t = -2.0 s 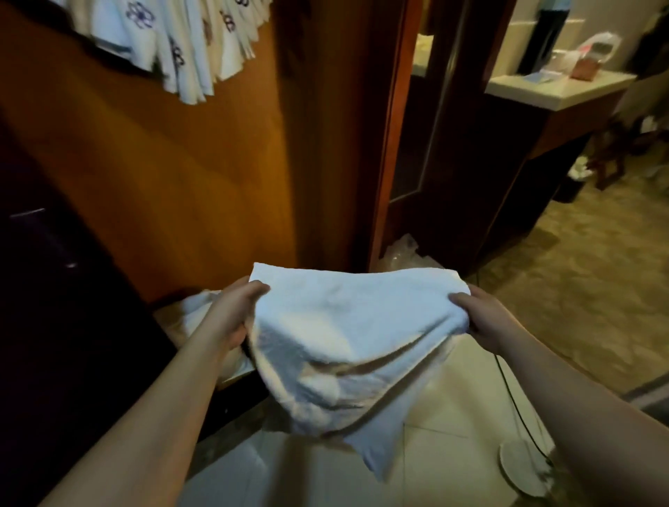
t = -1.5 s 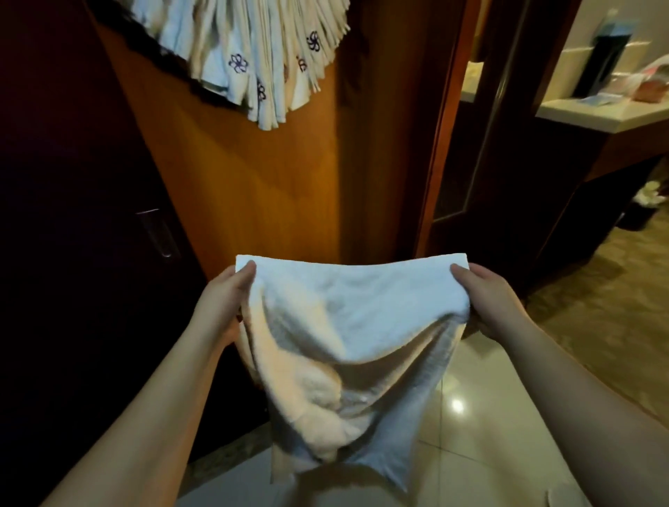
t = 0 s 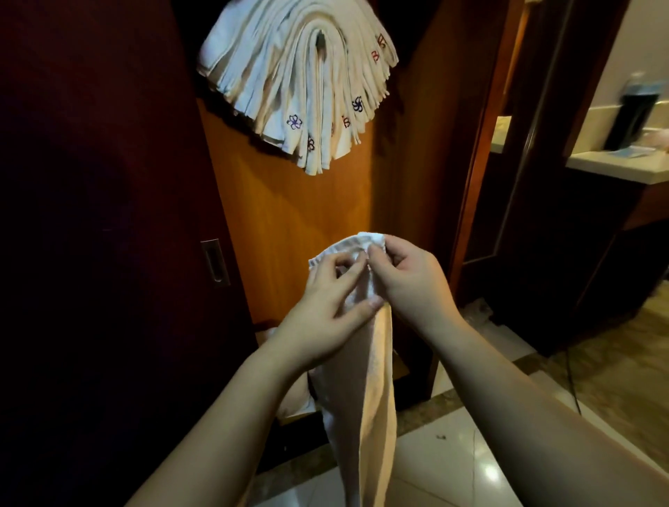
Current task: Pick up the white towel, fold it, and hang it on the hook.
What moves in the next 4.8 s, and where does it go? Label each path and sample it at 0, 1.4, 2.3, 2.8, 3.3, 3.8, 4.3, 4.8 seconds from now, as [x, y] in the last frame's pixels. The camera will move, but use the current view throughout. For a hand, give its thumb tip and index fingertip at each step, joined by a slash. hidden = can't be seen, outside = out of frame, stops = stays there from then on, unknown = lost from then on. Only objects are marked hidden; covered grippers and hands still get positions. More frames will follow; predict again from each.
white towel with red flower embroidery: [358, 371] [373, 317] [367, 369] [368, 381] [353, 382] [356, 333] [361, 316] [333, 282]
left hand: [381, 293]/[376, 249] [302, 206]/[294, 197] [307, 269]/[317, 260] [346, 308]/[346, 290] [321, 275]/[365, 282] [327, 270]/[314, 248] [348, 197]/[355, 198] [337, 157]/[335, 151]
right hand: [372, 244]/[360, 258] [443, 178]/[434, 188] [399, 251]/[391, 260] [365, 299]/[352, 298] [356, 282]/[337, 278] [365, 218]/[351, 236] [403, 197]/[391, 206] [350, 274]/[352, 267]

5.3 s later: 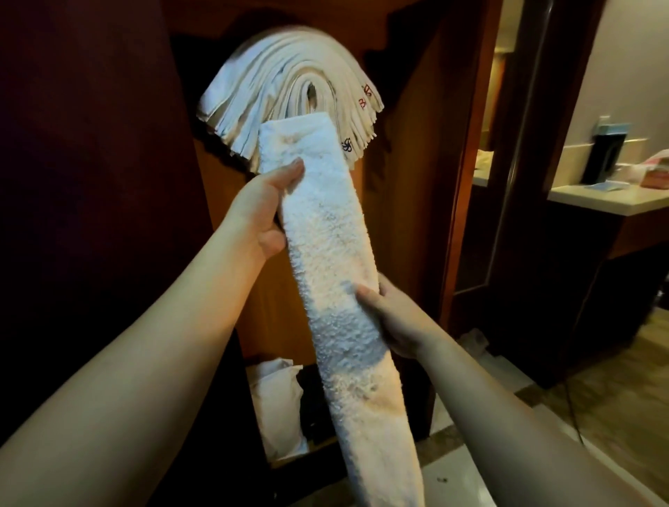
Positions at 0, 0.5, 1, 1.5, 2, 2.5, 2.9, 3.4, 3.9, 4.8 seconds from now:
white towel with red flower embroidery: [343, 308] [346, 323] [366, 328] [382, 302] [382, 202] [381, 162] [396, 190] [350, 202] [348, 147] [309, 30]
left hand: [307, 169]/[312, 170] [315, 190]/[317, 194] [322, 192]/[324, 203] [337, 247]/[354, 278] [314, 255]/[348, 268] [354, 224]/[382, 242] [337, 232]/[345, 229] [303, 196]/[303, 195] [294, 139]/[296, 145] [249, 16]/[250, 27]
right hand: [346, 288]/[346, 275] [351, 347]/[335, 331] [389, 324]/[356, 335] [389, 281]/[366, 285] [370, 205]/[370, 214] [387, 147]/[392, 157] [424, 159]/[422, 166] [418, 200]/[418, 204] [420, 145]/[419, 150] [369, 23]/[362, 34]

